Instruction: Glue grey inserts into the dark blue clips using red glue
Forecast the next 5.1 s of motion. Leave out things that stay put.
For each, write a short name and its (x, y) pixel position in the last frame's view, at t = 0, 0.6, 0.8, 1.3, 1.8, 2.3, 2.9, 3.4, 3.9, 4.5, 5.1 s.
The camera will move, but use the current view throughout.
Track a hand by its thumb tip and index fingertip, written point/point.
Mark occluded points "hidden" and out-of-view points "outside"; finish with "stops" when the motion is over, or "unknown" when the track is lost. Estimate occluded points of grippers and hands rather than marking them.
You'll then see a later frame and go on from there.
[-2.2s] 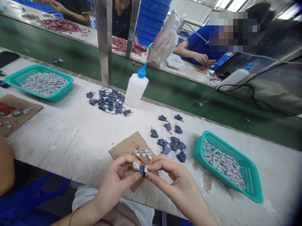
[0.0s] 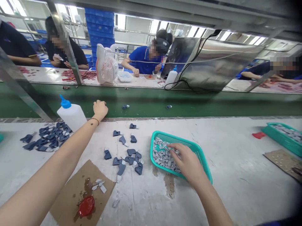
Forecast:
dark blue clip with grey tip: (92, 135) (91, 111) (91, 111) (91, 111) (91, 111) (91, 111) (91, 111) (91, 111) (91, 111) (91, 111) hidden
dark blue clip with grey tip: (126, 107) (119, 108) (118, 108) (72, 171) (42, 206) (24, 225) outside outside outside outside (31, 225)
small grey insert: hidden hidden hidden (142, 190) (142, 190) (79, 204) (76, 203) (62, 215) (61, 220) outside hidden
left hand: (107, 107)/(107, 105) (122, 107)/(121, 107) (121, 112)/(120, 109) (92, 169)/(97, 159) (55, 202)/(62, 191) (49, 217)/(51, 212) (51, 218)/(53, 212) (59, 217)/(59, 212) (58, 220)/(56, 216) outside/(47, 224) (60, 219)/(59, 213)
right hand: (171, 150)/(166, 149) (164, 147)/(159, 145) (161, 155)/(159, 155) (145, 197)/(142, 193) (143, 193)/(144, 190) (80, 205)/(78, 206) (79, 204)/(75, 207) (64, 215)/(62, 214) (59, 224)/(62, 223) outside/(53, 221) outside/(60, 222)

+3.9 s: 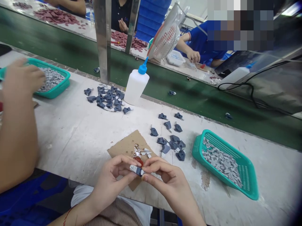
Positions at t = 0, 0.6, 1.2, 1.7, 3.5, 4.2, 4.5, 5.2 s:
dark blue clip with grey tip: (137, 170) (146, 175) (148, 170) (152, 170) (146, 86) (146, 86) (146, 86) hidden
dark blue clip with grey tip: (172, 93) (172, 93) (172, 93) (172, 93) hidden hidden hidden (164, 130)
dark blue clip with grey tip: (228, 116) (228, 116) (228, 116) (228, 116) (228, 116) (216, 99) (203, 116) (186, 124)
small grey insert: (143, 172) (151, 179) hidden hidden hidden hidden hidden hidden
small grey insert: hidden hidden hidden hidden hidden (226, 164) (197, 183) (191, 182)
left hand: (138, 171)/(136, 167) (143, 176)/(143, 172) (149, 173)/(142, 167) (153, 169)/(146, 163) unknown
right hand: (142, 174)/(144, 175) (150, 183)/(150, 173) (153, 181)/(152, 176) (150, 178)/(154, 165) (228, 167)/(218, 166) (231, 167)/(222, 164) (203, 183)/(196, 182) (195, 186)/(189, 182)

